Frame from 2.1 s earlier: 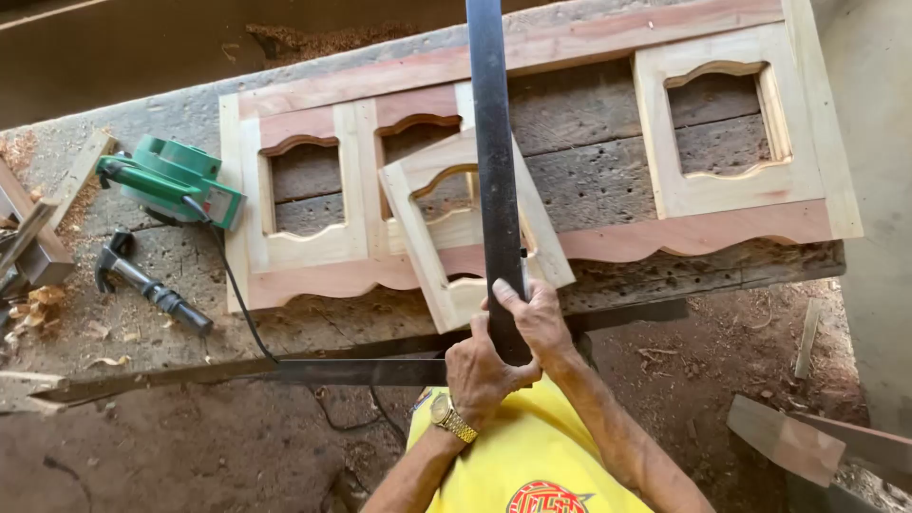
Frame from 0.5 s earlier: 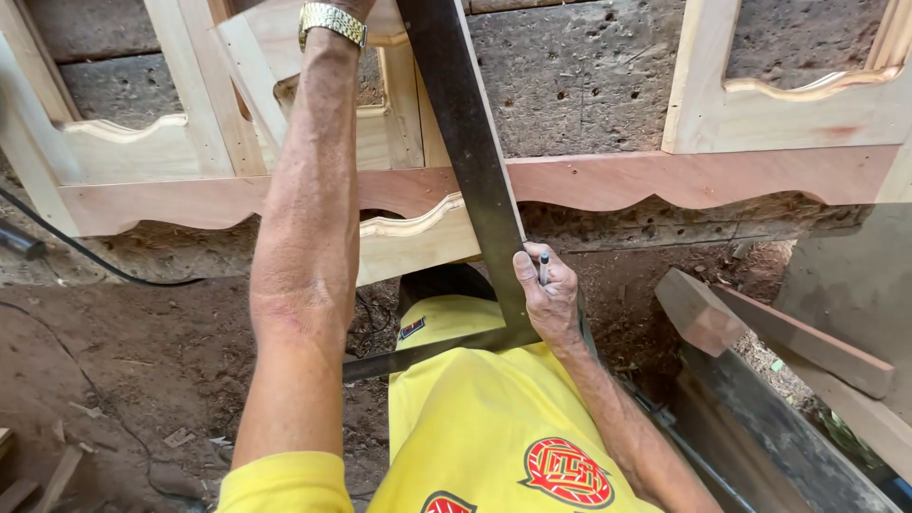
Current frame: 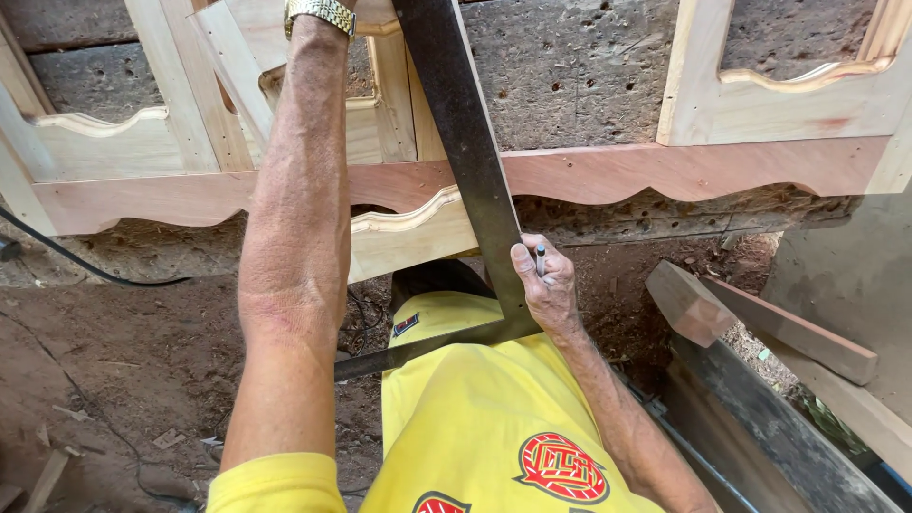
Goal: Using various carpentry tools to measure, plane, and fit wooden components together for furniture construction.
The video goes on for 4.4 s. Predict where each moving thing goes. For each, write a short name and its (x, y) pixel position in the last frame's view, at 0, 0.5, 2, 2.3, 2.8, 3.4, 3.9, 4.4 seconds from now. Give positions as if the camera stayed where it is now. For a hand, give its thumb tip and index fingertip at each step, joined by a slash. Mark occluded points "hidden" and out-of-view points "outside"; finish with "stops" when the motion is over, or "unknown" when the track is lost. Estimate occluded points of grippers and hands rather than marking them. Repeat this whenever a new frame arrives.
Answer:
black steel framing square: (479, 174) (473, 176) (479, 180) (480, 186) (475, 168) (473, 169) (480, 191) (474, 192)
silver pen: (540, 258) (535, 271) (539, 273) (540, 272) (529, 42) outside (556, 259) (497, 268)
right hand: (516, 252)/(508, 252) (509, 264)/(507, 253) (515, 262)/(511, 255) (513, 263)/(510, 256) (505, 23)/(489, 9) outside (538, 253)/(518, 242) (498, 299)/(504, 295)

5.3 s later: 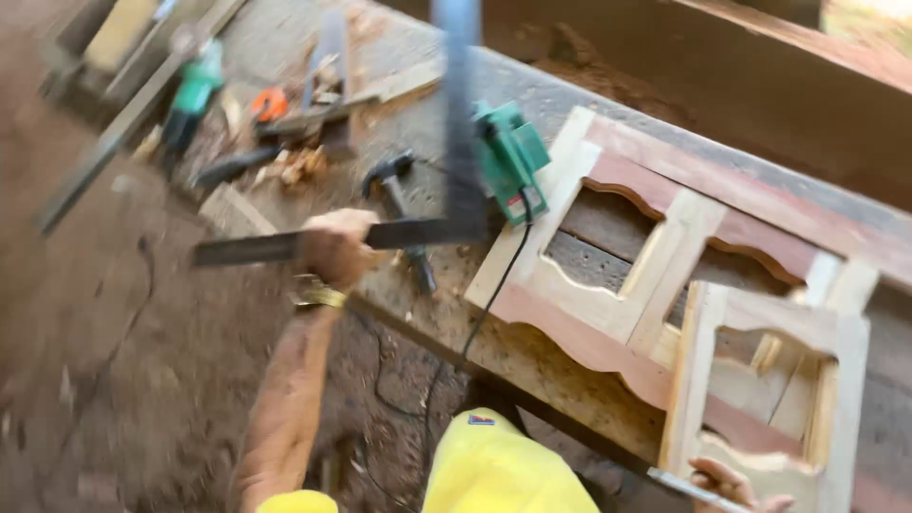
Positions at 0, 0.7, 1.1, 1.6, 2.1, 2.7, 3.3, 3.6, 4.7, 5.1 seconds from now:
black steel framing square: (460, 164) (396, 121) stops
silver pen: (695, 492) (602, 345) (569, 346) (574, 328) (575, 325) (577, 327) (568, 333) (569, 332) (573, 324) (573, 324)
left hand: (387, 223)/(368, 227) (330, 179)/(333, 164) (495, 279)/(480, 263) (498, 267)/(495, 264) (503, 263)/(500, 264) stops
right hand: (794, 489)/(702, 460) (613, 328)/(595, 339) (557, 322)/(560, 317) (566, 302)/(571, 312) (563, 302)/(570, 311) (564, 306)/(570, 314) (558, 309)/(563, 317) (558, 309)/(562, 317) (563, 302)/(565, 310) (562, 303)/(566, 311)

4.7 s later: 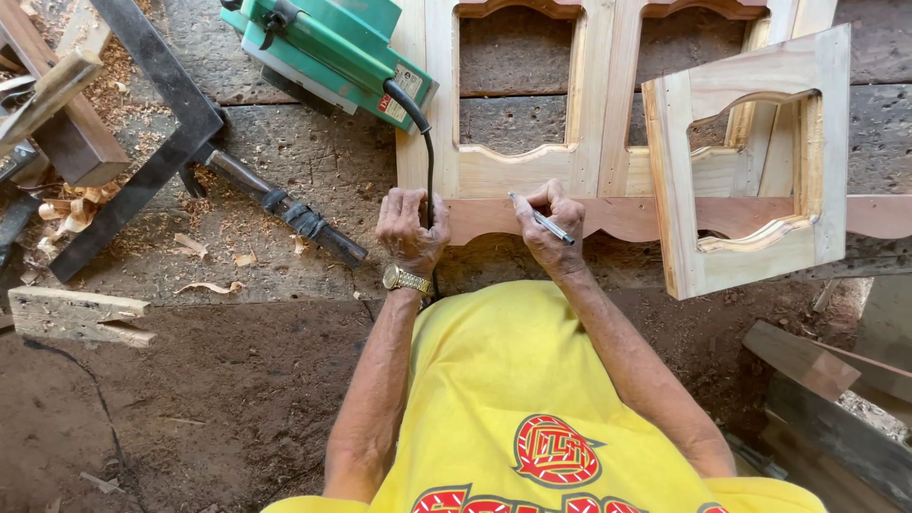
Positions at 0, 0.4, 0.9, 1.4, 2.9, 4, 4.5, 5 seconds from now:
silver pen: (543, 219) (543, 219) (547, 219) (809, 264) (731, 228) (720, 235) (731, 236) (891, 299)
small wooden cabinet door frame: (748, 162) (748, 162) (748, 162) (772, 167) (462, 383) (418, 377) (451, 388) (504, 328)
left hand: (432, 194)/(429, 200) (433, 195)/(430, 201) (434, 194)/(428, 194) (704, 276)/(694, 248) (425, 461)/(332, 468) (404, 485)/(396, 457) (429, 482)/(402, 466) (473, 376)/(420, 335)
right hand: (520, 200)/(526, 208) (520, 201)/(528, 209) (533, 194)/(539, 201) (822, 227)/(812, 240) (709, 207)/(722, 220) (698, 211)/(706, 223) (706, 213)/(723, 229) (885, 266)/(889, 279)

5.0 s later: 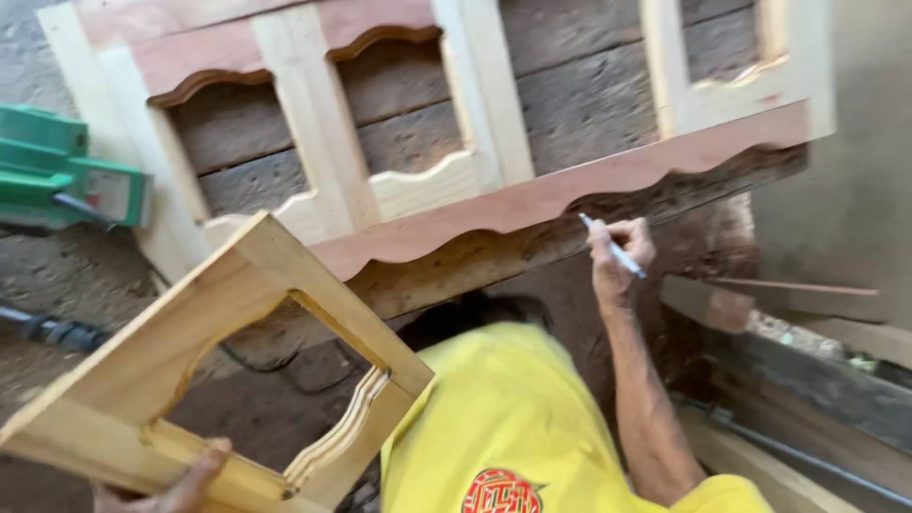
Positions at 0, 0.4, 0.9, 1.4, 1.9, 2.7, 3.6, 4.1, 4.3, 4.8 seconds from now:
silver pen: (613, 247) (633, 195) (632, 187) (633, 183) (650, 176) (564, 301) (556, 334) (558, 337) (606, 267) (790, 134)
small wooden cabinet door frame: (235, 388) (371, 303) (388, 299) (378, 291) (377, 289) (426, 265) (419, 276) (418, 275) (412, 270) (401, 292)
left hand: (214, 445)/(148, 421) (334, 341)/(288, 317) (361, 340)/(319, 335) (356, 336)/(311, 335) (348, 331)/(314, 328) (391, 305)/(347, 295) (387, 318)/(344, 310) (387, 317)/(343, 311) (370, 330)/(346, 329) (384, 332)/(335, 321)
right hand: (599, 218)/(606, 229) (616, 174)/(626, 184) (612, 167)/(626, 178) (613, 165)/(627, 176) (622, 164)/(633, 177) (525, 307)/(536, 302) (517, 339)/(530, 334) (520, 337)/(535, 335) (571, 254)/(585, 259) (772, 113)/(781, 121)

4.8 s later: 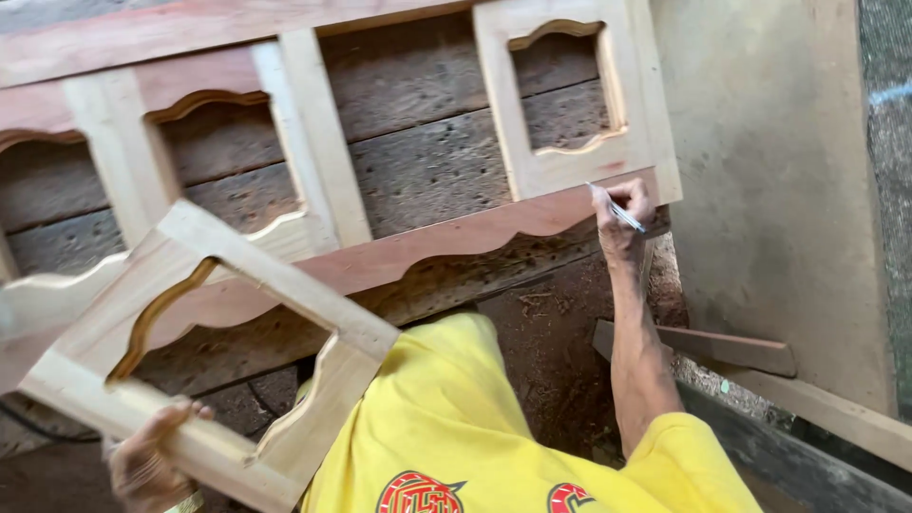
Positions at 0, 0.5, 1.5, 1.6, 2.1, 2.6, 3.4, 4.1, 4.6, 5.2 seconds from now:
silver pen: (618, 209) (630, 199) (634, 202) (635, 200) (587, 239) hidden hidden hidden hidden hidden
small wooden cabinet door frame: (221, 363) (173, 374) (186, 376) (186, 379) (240, 367) (211, 445) outside outside outside outside
left hand: (178, 412)/(134, 397) (142, 429)/(154, 426) (152, 432)/(163, 430) (152, 434)/(164, 431) (163, 436)/(184, 412) (173, 511)/(157, 510) outside outside outside outside
right hand: (600, 189)/(609, 197) (611, 179)/(618, 192) (611, 187)/(623, 198) (612, 185)/(623, 195) (569, 217)/(563, 248) (427, 284)/(418, 280) outside outside outside outside

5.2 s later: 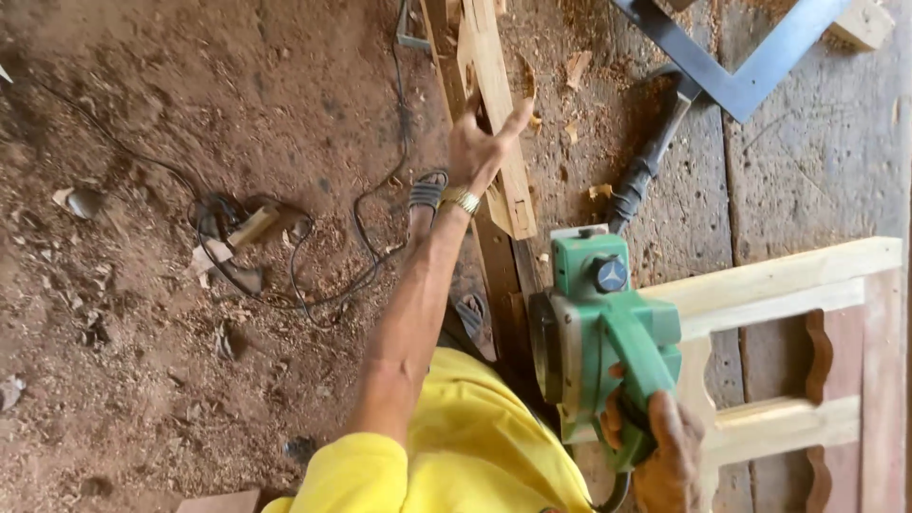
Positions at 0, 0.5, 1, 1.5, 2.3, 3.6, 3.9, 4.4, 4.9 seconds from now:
small wooden cabinet door frame: (496, 114) (486, 115) (490, 105) (493, 113) (495, 141) (495, 112) (492, 136) (489, 130) (496, 121)
green electric planer: (606, 342) (561, 307) (546, 271) (528, 195) outside (508, 163) (477, 48) (497, 32) (545, 283)
left hand: (516, 105)/(474, 77) (500, 226)/(498, 176) (501, 211)/(492, 169) (503, 205)/(498, 182) (506, 218)/(507, 183) (510, 200)/(500, 212) (498, 226)/(504, 210) (515, 224)/(501, 178) (498, 230)/(499, 174)
right hand: (662, 393)/(617, 368) (544, 380)/(561, 355) (537, 340)/(551, 334) (517, 262)/(533, 258) outside (507, 230)/(516, 220) (482, 91)/(484, 87) (492, 64)/(510, 46) (545, 346)/(555, 340)

